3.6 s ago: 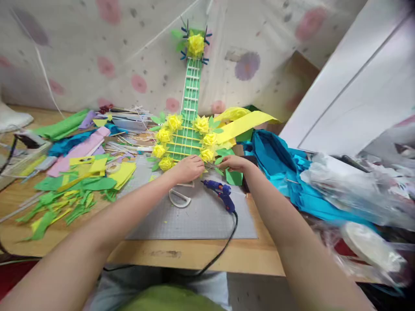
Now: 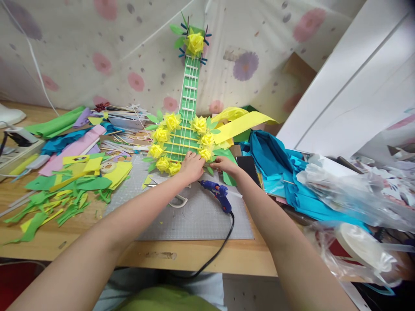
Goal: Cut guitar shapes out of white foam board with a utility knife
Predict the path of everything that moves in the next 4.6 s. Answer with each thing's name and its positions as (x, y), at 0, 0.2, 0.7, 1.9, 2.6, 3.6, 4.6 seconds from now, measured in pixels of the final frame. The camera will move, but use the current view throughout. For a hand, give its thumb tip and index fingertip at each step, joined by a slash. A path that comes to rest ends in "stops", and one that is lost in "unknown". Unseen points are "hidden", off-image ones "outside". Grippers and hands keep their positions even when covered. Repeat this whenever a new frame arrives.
left hand: (202, 167)/(202, 166) (202, 166)/(203, 166) (197, 156)/(194, 158) (163, 162)/(161, 166) (165, 163)/(163, 167) (162, 164)/(161, 167) (121, 154)/(125, 155)
right hand: (209, 166)/(214, 165) (209, 165)/(214, 165) (207, 167)/(212, 166) (204, 167)/(209, 167) (203, 166)/(211, 166) (203, 166)/(206, 165) (216, 137)/(216, 136)

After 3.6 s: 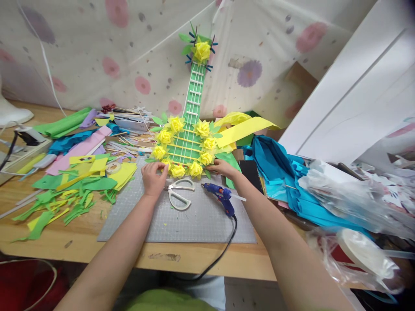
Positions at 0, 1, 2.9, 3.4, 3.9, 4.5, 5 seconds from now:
green craft guitar with yellow flowers: (191, 120) (191, 120) (186, 114) (103, 97) (101, 120) (146, 118) (162, 111)
left hand: (167, 166)/(165, 169) (127, 155)/(130, 157) (186, 105)/(185, 101) (94, 87)/(89, 81) (101, 113)/(99, 110) (151, 109)/(147, 101) (165, 99)/(158, 88)
right hand: (206, 169)/(209, 168) (220, 141)/(220, 140) (239, 177)/(237, 179) (235, 178)/(233, 181) (242, 161)/(238, 160) (162, 111)/(168, 110) (170, 104)/(173, 105)

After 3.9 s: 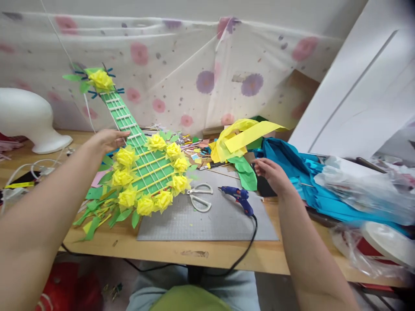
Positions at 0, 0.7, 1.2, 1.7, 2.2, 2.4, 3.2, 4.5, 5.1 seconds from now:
green craft guitar with yellow flowers: (134, 138) (171, 133) (182, 127) (208, 105) (203, 108) (198, 106) (189, 111) stops
blue hot glue gun: (240, 196) (240, 196) (240, 196) (240, 196) (240, 196) (240, 196) (240, 196) (240, 197) (243, 185)
left hand: (133, 133)/(132, 131) (173, 126)/(169, 120) (183, 116)/(176, 107) unknown
right hand: (256, 163)/(251, 162) (182, 127)/(186, 124) (187, 120)/(190, 120) (215, 101)/(217, 100) (211, 104)/(211, 103) (205, 103)/(205, 103) (193, 104)/(195, 104) (240, 205)/(238, 197) (236, 190)/(238, 190)

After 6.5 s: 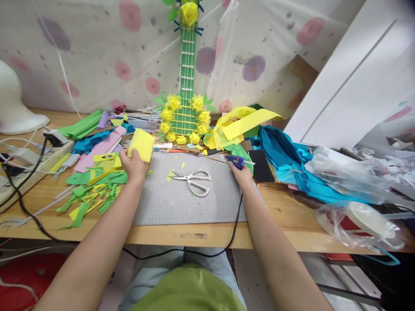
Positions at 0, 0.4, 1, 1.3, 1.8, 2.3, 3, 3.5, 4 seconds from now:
white-handled scissors: (193, 180) (193, 180) (193, 180) (193, 180) (193, 180) (194, 180) (208, 171) (210, 170) (215, 168)
folded yellow paper piece: (141, 144) (156, 149) (178, 156) (181, 155) (153, 140) (149, 138) stops
right hand: (231, 164)/(235, 168) (232, 168)/(241, 168) (174, 158)/(176, 155) (183, 157)/(183, 151) (182, 155)/(184, 152) (199, 180)/(198, 176) (209, 174)/(211, 172) (211, 174)/(213, 172) (215, 171)/(217, 171)

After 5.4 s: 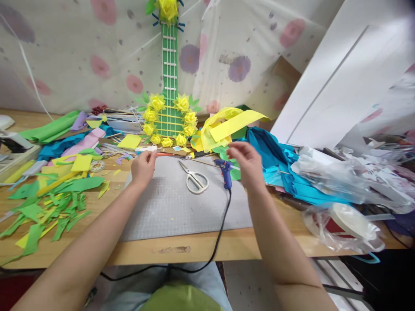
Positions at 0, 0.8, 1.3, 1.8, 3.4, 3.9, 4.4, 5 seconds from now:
white-handled scissors: (193, 178) (193, 178) (193, 178) (193, 178) (186, 176) (188, 176) (201, 162) (222, 141)
white foam board with guitar outline: (337, 91) (337, 91) (319, 82) hidden (105, 168) (95, 167) (79, 161) (60, 152)
left hand: (155, 151)/(155, 158) (160, 149)/(158, 146) (160, 152)/(159, 150) (192, 130)/(191, 129) (62, 203)/(71, 207) (55, 205)/(64, 203) (55, 197)/(64, 195) (50, 197)/(56, 193)
right hand: (233, 148)/(230, 145) (295, 126)/(296, 133) (308, 116)/(303, 119) unknown

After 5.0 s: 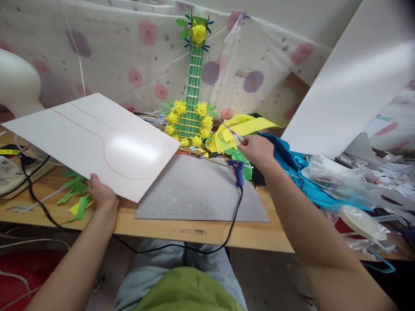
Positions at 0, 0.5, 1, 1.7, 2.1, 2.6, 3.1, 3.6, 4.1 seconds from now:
white-handled scissors: (238, 140) (270, 156) (272, 158) (275, 162) stops
white foam board with guitar outline: (101, 143) (107, 147) (122, 147) (152, 170) (151, 186) (157, 191) (161, 180) (162, 176) (160, 182)
left hand: (96, 176)/(100, 173) (97, 177)/(102, 174) (104, 173)/(110, 169) unknown
right hand: (240, 147)/(241, 149) (271, 163)/(274, 161) (257, 148)/(258, 147) (206, 168)/(210, 159) (208, 180)/(210, 172) (207, 178)/(213, 170) (205, 166)/(209, 160) (206, 163)/(209, 159) (218, 168)/(218, 168)

